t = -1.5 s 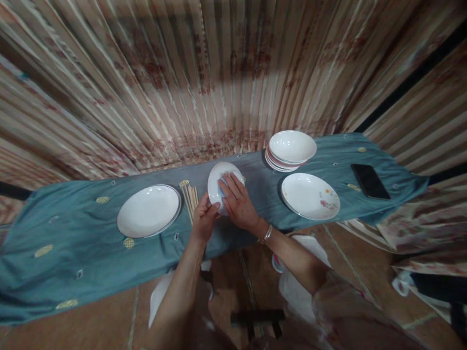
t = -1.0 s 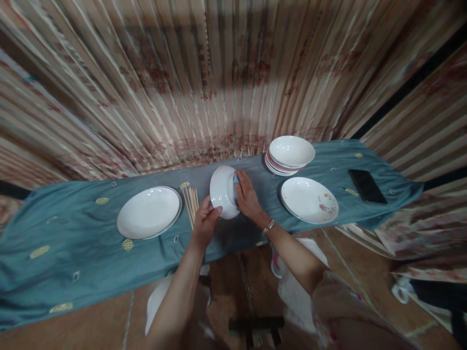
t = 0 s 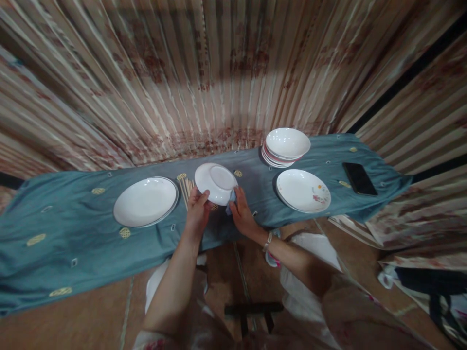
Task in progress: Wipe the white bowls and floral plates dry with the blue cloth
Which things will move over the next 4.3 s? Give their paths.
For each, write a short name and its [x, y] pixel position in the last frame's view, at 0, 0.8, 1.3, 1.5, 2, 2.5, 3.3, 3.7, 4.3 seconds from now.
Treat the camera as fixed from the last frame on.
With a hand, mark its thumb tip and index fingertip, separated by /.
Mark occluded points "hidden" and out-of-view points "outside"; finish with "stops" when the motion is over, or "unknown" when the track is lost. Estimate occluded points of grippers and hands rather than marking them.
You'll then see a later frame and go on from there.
white bowl: [216, 184] [217, 183] [221, 180] [222, 181] [224, 180] [230, 184] [226, 183] [220, 184] [217, 183]
blue cloth: [231, 201] [224, 198] [222, 184] [223, 181] [221, 183] [234, 163] [242, 185] [236, 189] [227, 197]
left hand: [211, 190]/[205, 183] [213, 192]/[208, 183] [220, 195]/[214, 182] [222, 196]/[217, 183] [224, 198]/[218, 186] [232, 204]/[227, 193] [225, 200]/[220, 190] [219, 196]/[213, 187] [215, 193]/[208, 185]
right hand: [231, 203]/[234, 187] [226, 209]/[220, 191] [221, 198]/[215, 179] [224, 190]/[218, 172] [222, 192]/[216, 172] [236, 167]/[230, 155] [240, 172]/[234, 174] [235, 179]/[233, 174] [226, 203]/[226, 184]

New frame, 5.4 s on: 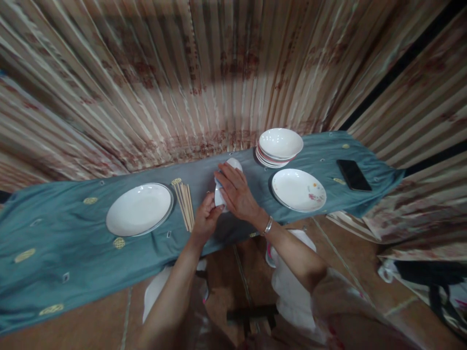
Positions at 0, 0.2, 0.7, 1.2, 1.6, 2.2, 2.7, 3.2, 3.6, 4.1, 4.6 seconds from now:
white bowl: [228, 185] [228, 187] [227, 184] [217, 186] [210, 189] [206, 191] [208, 189] [210, 186] [215, 185] [210, 189] [212, 185]
blue cloth: [219, 181] [220, 171] [238, 176] [237, 187] [232, 186] [217, 196] [224, 187] [215, 204] [223, 185] [229, 200] [215, 202]
left hand: [228, 205]/[225, 195] [227, 205]/[225, 196] [225, 206]/[224, 199] [215, 203]/[213, 196] [204, 202]/[200, 194] [198, 199]/[193, 190] [203, 199]/[191, 185] [197, 192]/[197, 184] [204, 194]/[203, 185] [198, 192]/[192, 184] [200, 191]/[191, 184]
right hand: [222, 190]/[211, 174] [224, 179]/[215, 168] [234, 160]/[227, 163] [235, 173]/[233, 180] [233, 173]/[229, 181] [217, 207]/[214, 187] [224, 191]/[220, 184] [222, 206]/[210, 193] [228, 192]/[218, 174] [232, 200]/[223, 190] [220, 206]/[208, 191]

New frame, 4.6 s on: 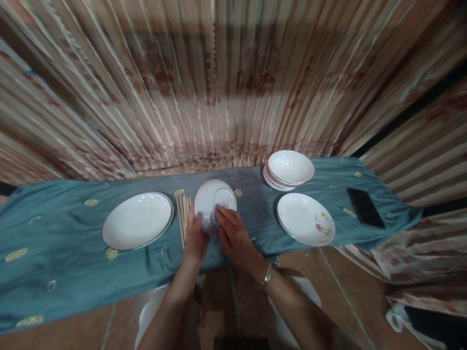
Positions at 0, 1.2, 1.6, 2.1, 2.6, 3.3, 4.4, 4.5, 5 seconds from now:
white bowl: [215, 203] [213, 207] [214, 206] [226, 203] [223, 208] [228, 207] [211, 206] [210, 207] [214, 204]
blue cloth: [217, 225] [223, 222] [219, 221] [214, 203] [239, 198] [249, 191] [230, 199] [225, 203] [212, 210]
left hand: [202, 210]/[194, 199] [208, 217]/[194, 198] [208, 221]/[197, 199] [219, 228]/[215, 208] [215, 231]/[216, 219] [212, 220]/[213, 214] [192, 208]/[195, 201] [191, 208]/[196, 201] [194, 208]/[200, 201]
right hand: [221, 229]/[211, 211] [225, 229]/[217, 217] [225, 223]/[215, 210] [216, 216]/[208, 200] [242, 189]/[236, 182] [249, 183]/[246, 180] [226, 206]/[235, 190] [220, 212]/[231, 193] [202, 229]/[208, 206]

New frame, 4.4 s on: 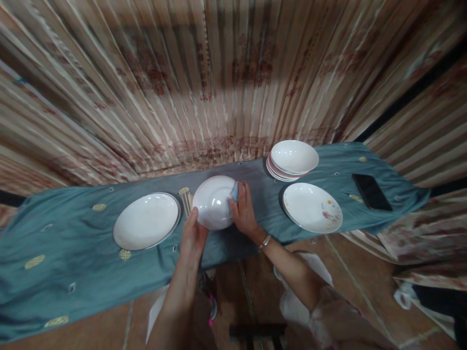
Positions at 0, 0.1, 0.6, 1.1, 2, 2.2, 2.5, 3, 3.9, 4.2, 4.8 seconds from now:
white bowl: [216, 202] [216, 203] [219, 199] [219, 201] [226, 197] [227, 197] [226, 199] [223, 199] [224, 198] [232, 198] [227, 199]
blue cloth: [234, 193] [230, 198] [218, 205] [232, 196] [215, 212] [216, 206] [229, 198] [241, 200] [226, 217] [234, 207] [239, 209]
left hand: [198, 205]/[200, 198] [197, 205]/[201, 198] [199, 205]/[204, 198] [203, 205]/[207, 197] [207, 203]/[208, 204] [209, 204]/[211, 203] [211, 204]/[213, 202] [208, 204]/[210, 201] [209, 202]/[212, 202] [219, 205]/[219, 205] [214, 203]/[215, 201]
right hand: [231, 201]/[238, 184] [226, 207]/[235, 187] [210, 225]/[213, 202] [226, 205]/[235, 185] [220, 223]/[209, 208] [223, 216]/[213, 201] [233, 205]/[227, 186] [242, 205]/[243, 187] [233, 228]/[228, 210] [237, 219]/[232, 198] [241, 217]/[241, 198]

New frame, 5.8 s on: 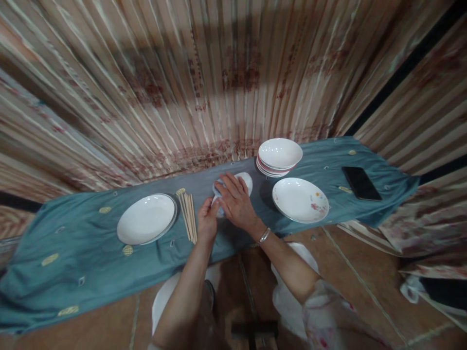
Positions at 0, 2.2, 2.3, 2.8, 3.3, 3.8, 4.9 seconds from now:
white bowl: [232, 193] [221, 186] [222, 188] [223, 189] [220, 188] [221, 188] [230, 188]
blue cloth: [217, 191] [222, 218] [223, 223] [235, 197] [216, 201] [230, 186] [236, 189]
left hand: [221, 200]/[220, 200] [207, 192]/[207, 196] [208, 192]/[208, 197] [210, 192]/[210, 195] [206, 191]/[208, 194] [210, 192]/[211, 192] [223, 195]/[223, 196]
right hand: [219, 199]/[214, 185] [222, 210]/[224, 216] [219, 214]/[225, 221] [239, 192]/[240, 181] [216, 215]/[215, 193] [226, 196]/[231, 179] [230, 200]/[230, 187]

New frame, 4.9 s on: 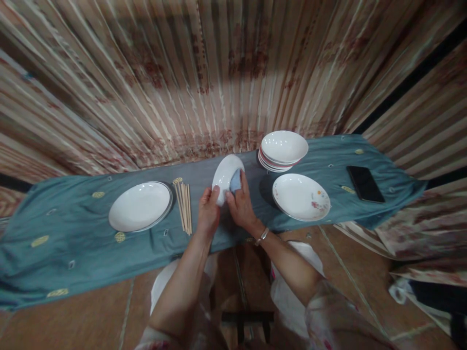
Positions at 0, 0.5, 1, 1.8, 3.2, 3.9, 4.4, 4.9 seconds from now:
white bowl: [228, 180] [243, 182] [233, 192] [224, 195] [230, 203] stops
blue cloth: [236, 181] [253, 191] [259, 201] [268, 220] [223, 197] [220, 220] [240, 224] [246, 207]
left hand: [220, 186]/[220, 188] [243, 198]/[240, 204] [233, 209]/[232, 209] [218, 212]/[216, 207] [222, 221]/[215, 205] [226, 225]/[218, 209] [222, 222]/[214, 202] [226, 221]/[213, 201]
right hand: [228, 193]/[229, 179] [255, 182]/[246, 178] unknown

